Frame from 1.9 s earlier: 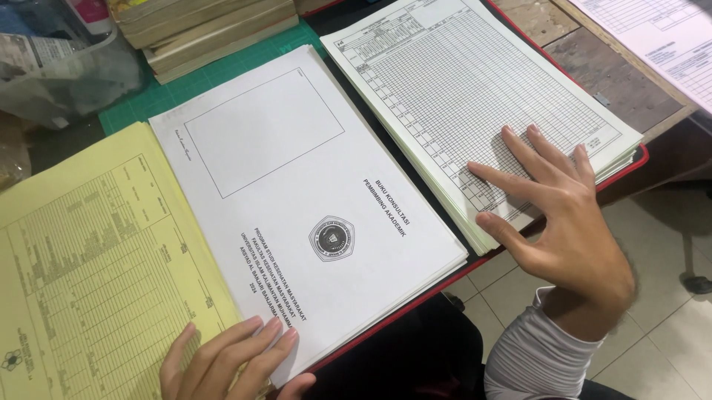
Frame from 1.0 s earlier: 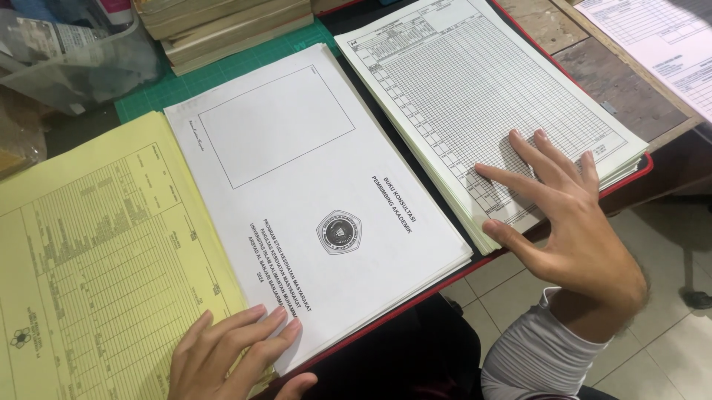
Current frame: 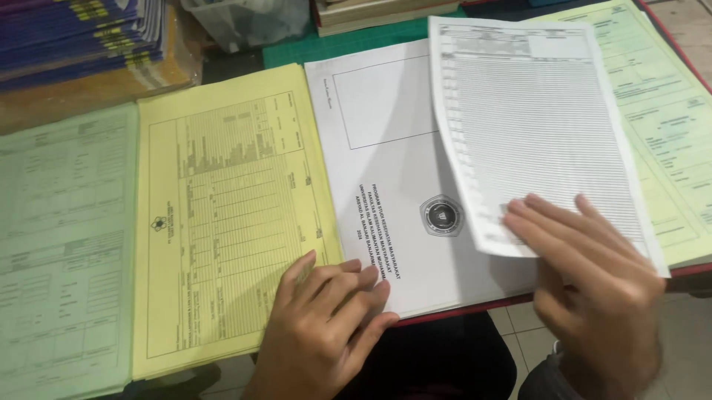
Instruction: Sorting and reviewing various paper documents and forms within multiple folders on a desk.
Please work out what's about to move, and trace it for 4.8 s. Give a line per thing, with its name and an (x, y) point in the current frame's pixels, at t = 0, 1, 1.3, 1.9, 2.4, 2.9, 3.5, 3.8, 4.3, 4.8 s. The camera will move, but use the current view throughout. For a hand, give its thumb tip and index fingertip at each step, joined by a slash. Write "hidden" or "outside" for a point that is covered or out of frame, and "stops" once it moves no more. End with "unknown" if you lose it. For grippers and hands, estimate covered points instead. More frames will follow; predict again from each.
white grid timesheet form: (534, 139) (419, 169) (425, 178) (429, 172) (426, 170) (427, 173) (426, 169) stops
left hand: (398, 316)/(379, 298) (356, 59)/(346, 43) (382, 52)/(372, 42) (389, 72)/(393, 44) (387, 71)/(395, 50) (388, 74)/(392, 43) (413, 219)/(422, 164) (418, 168)/(423, 118) (431, 136)/(414, 72) (434, 136)/(417, 72)
right hand: (560, 251)/(513, 223) (433, 282)/(407, 270) (386, 326)/(400, 282) (407, 293)/(408, 271) (436, 287)/(426, 277) (413, 254)/(411, 264) (404, 255)/(408, 264) (403, 259)/(413, 269) (403, 259)/(413, 260) (403, 268)/(400, 188)

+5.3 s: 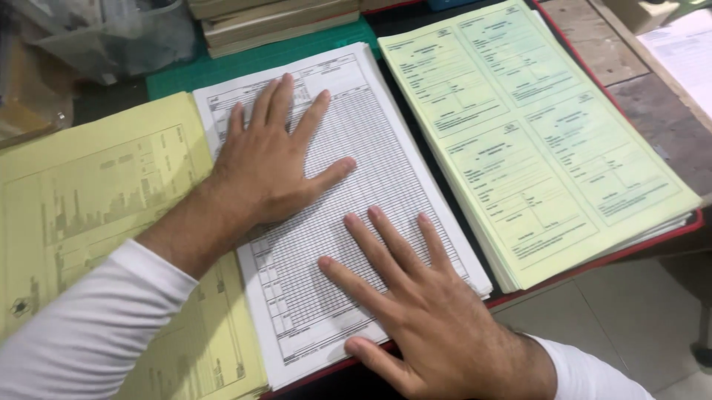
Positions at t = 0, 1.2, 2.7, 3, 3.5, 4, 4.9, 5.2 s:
yellow four-panel form sheet: (525, 131) (531, 130) (43, 361) (39, 333) (59, 305) (72, 289) (79, 290) (83, 287)
left hand: (355, 162)/(327, 88) (487, 181)/(541, 164) outside outside outside outside outside outside
right hand: (345, 345)/(320, 256) (351, 344)/(348, 278) outside (232, 376)/(171, 388) (206, 351)/(162, 358) (230, 358)/(169, 352) outside outside

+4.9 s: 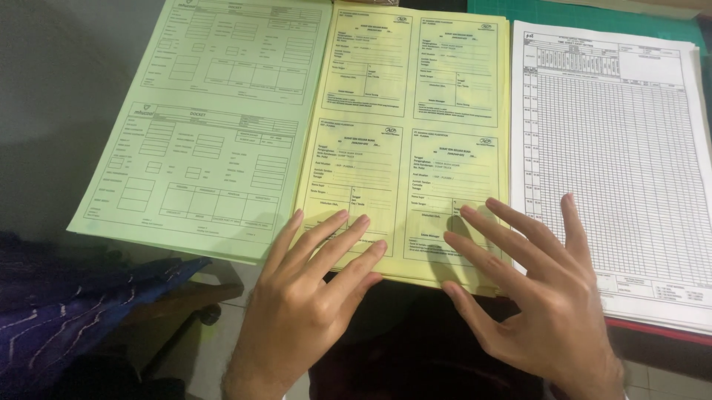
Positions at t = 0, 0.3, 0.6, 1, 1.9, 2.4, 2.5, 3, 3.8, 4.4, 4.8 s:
left hand: (378, 275)/(384, 245) (396, 291)/(385, 239) (426, 313)/(397, 218) (437, 288)/(414, 219) (447, 316)/(412, 229) (447, 241)/(372, 135) (449, 241)/(366, 137) (446, 245)/(363, 140) (449, 247)/(407, 148) (462, 244)/(420, 163) (461, 226)/(417, 172)
right hand: (442, 285)/(446, 239) (438, 282)/(441, 240) (436, 282)/(435, 242) (440, 322)/(425, 233) (354, 148)/(363, 48) (372, 143)/(363, 50) (365, 150)/(362, 52) (433, 238)/(380, 114) (472, 259)/(446, 191) (599, 297)/(589, 214) (595, 302)/(604, 224)

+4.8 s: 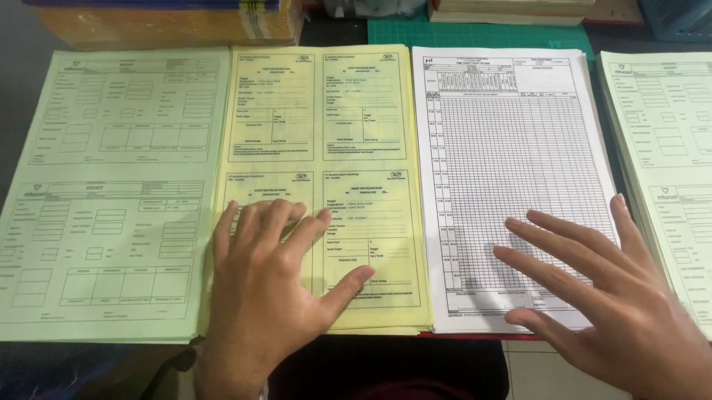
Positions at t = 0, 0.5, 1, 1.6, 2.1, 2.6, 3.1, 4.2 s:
left hand: (369, 272)/(325, 219) (369, 263)/(328, 218) (367, 261)/(333, 221) (362, 259)/(330, 217) (484, 305)/(493, 262) (478, 301)/(492, 265) (474, 302)/(486, 269) (473, 302)/(487, 272)
right hand: (509, 325)/(499, 254) (487, 281)/(493, 253) (493, 276)/(495, 259) (492, 272)/(496, 257) (501, 270)/(506, 252) (681, 271)/(694, 253) (689, 297)/(711, 250) (707, 287)/outside

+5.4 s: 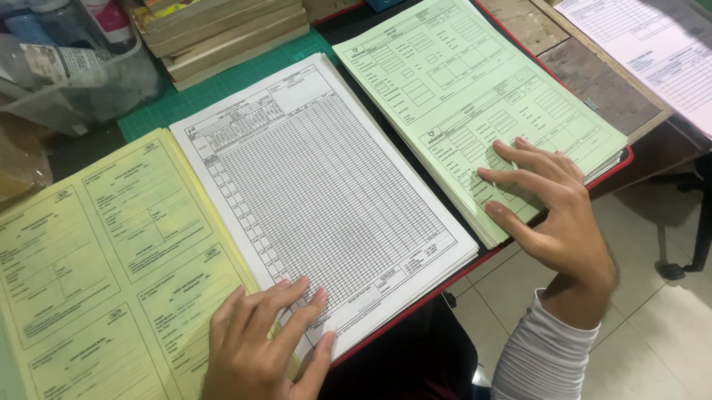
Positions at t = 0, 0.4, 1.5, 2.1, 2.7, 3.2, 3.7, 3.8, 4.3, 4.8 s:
light green docket form sheet: (476, 106) (482, 101) (244, 245) outside outside outside outside outside outside outside
left hand: (330, 333)/(324, 299) (333, 330)/(324, 297) outside outside outside outside outside outside outside outside
right hand: (485, 205)/(479, 175) (514, 174)/(509, 146) (332, 344)/(262, 356) outside outside outside outside outside outside outside

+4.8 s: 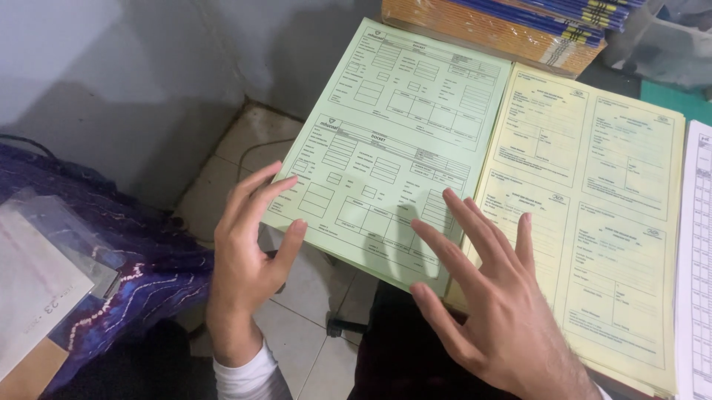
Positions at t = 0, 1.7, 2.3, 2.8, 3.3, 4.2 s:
light green docket form sheet: (384, 144) (618, 172) hidden hidden hidden hidden
left hand: (301, 219)/(294, 179) outside (708, 372)/(688, 344) (711, 369)/(692, 348) outside/(695, 353) (694, 365)/(678, 344)

